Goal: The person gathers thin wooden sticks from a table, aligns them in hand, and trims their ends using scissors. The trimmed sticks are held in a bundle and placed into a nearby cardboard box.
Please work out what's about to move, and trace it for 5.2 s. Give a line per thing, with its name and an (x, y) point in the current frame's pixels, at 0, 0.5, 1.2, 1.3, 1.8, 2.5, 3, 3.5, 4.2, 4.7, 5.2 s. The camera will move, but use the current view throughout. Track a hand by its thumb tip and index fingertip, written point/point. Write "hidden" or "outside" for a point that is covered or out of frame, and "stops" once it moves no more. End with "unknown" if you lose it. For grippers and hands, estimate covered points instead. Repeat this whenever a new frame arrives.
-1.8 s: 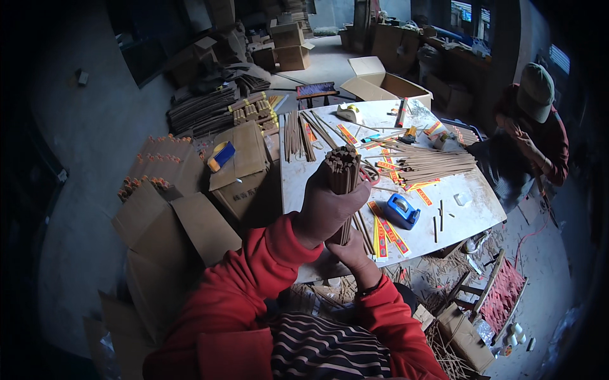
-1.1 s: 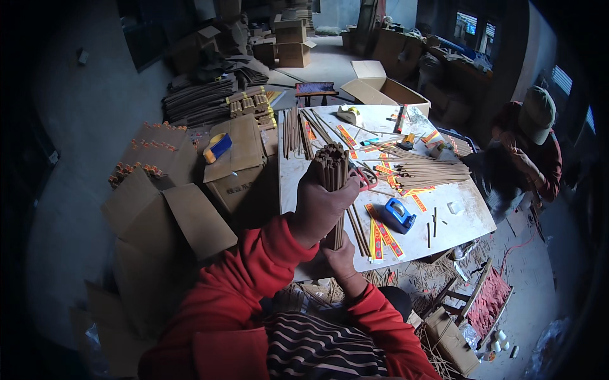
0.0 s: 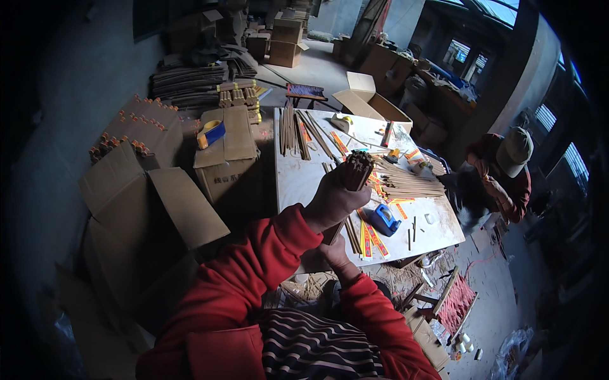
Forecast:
bundle of thin wooden sticks: (346, 195) (350, 197) (350, 197) (351, 196) (333, 198) (315, 195) (309, 201) (299, 232) (299, 211) (295, 227) (290, 225)
left hand: (368, 192)/(363, 184) (371, 191)/(365, 184) (371, 193)/(366, 185) (371, 192)/(365, 185) (362, 197)/(357, 193) (354, 192)/(347, 181) (334, 171)/(325, 171) (312, 197)/(309, 203) (320, 209)/(311, 209) (312, 211)/(311, 207) (306, 209)/(298, 209)
right hand: (315, 239)/(320, 235) (315, 241)/(321, 235) (315, 240)/(321, 233) (315, 240)/(321, 233) (311, 240)/(317, 232) (307, 240)/(311, 232) (307, 272)/(310, 268) (300, 294)/(302, 293) (297, 285)/(302, 278) (294, 305)/(294, 302) (294, 305)/(290, 300)

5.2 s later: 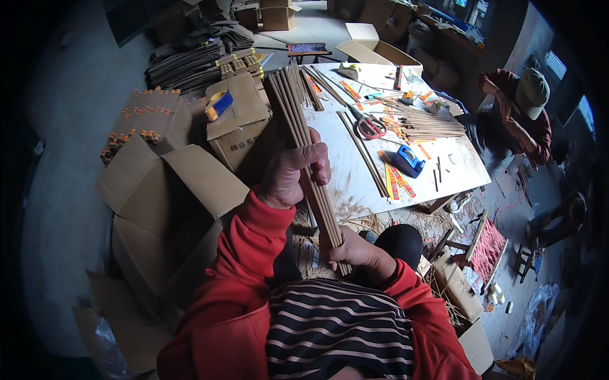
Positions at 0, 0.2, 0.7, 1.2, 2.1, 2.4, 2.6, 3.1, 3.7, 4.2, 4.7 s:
bundle of thin wooden sticks: (310, 171) (313, 168) (252, 79) (284, 99) (263, 231) (263, 258) (255, 260) (262, 268) (264, 269) (259, 272) (255, 273)
red-handled scissors: (364, 122) (364, 122) (364, 122) (363, 129) (378, 201) (355, 247) (348, 253) (329, 252) (328, 255) (323, 258) (320, 260)
left hand: (323, 147)/(315, 151) (331, 156)/(324, 158) (276, 73)/(261, 74) (281, 107)/(277, 95) (270, 250)/(267, 239) (268, 268)/(262, 256) (259, 267)/(252, 256) (264, 272)/(257, 262) (264, 274)/(257, 264) (260, 280)/(252, 268) (258, 282)/(250, 270)
right hand: (326, 257)/(321, 252) (325, 254)/(323, 250) (313, 204)/(310, 189) (364, 125)/(371, 128) (365, 208)/(371, 200) (350, 271)/(355, 245) (346, 279)/(347, 249) (327, 281)/(331, 248) (328, 272)/(329, 251) (329, 264)/(326, 256) (325, 267)/(325, 261)

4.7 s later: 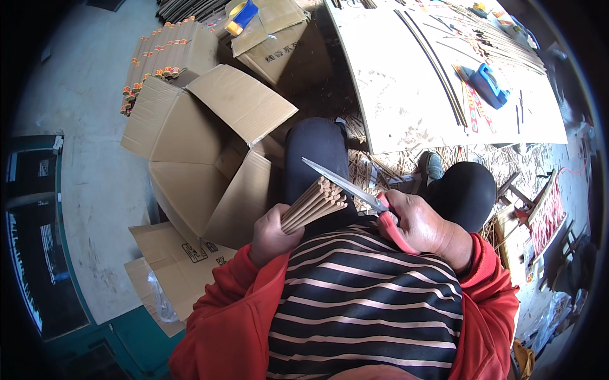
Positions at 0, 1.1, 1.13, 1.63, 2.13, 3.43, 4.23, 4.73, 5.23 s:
bundle of thin wooden sticks: (298, 215) (304, 225) (304, 226) (306, 228) (307, 230) (309, 213) (295, 189) (293, 185) (275, 184)
red-handled scissors: (378, 206) (387, 209) (387, 210) (390, 209) (389, 213) (407, 215) (435, 178) (446, 193) (473, 228)
left hand: (300, 225)/(292, 211) (313, 234)/(322, 209) (313, 232)/(324, 210) (318, 235)/(331, 216) (317, 242)/(331, 229) (312, 236)/(320, 217) (301, 208)/(297, 195) (298, 205)/(295, 191) (285, 201)/(279, 189)
right hand: (383, 218)/(383, 208) (372, 240)/(376, 193) (372, 240)/(376, 193) (372, 235)/(384, 202) (376, 244)/(383, 198) (391, 209)/(396, 198) (410, 176)/(419, 180) (431, 189)/(436, 193) (413, 195)/(417, 191)

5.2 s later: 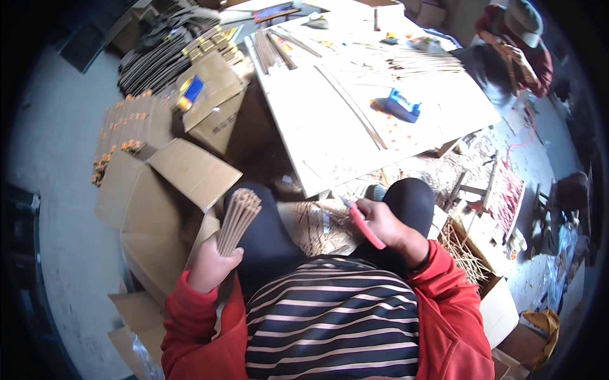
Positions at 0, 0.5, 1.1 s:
bundle of thin wooden sticks: (228, 237) (111, 158) (284, 97)
red-handled scissors: (354, 211) (368, 194) (397, 201)
left hand: (239, 250)/(233, 241) (92, 133)/(85, 139) (299, 84)/(289, 91)
right hand: (347, 220)/(352, 217) (361, 209)/(365, 210) (386, 214)/(389, 220)

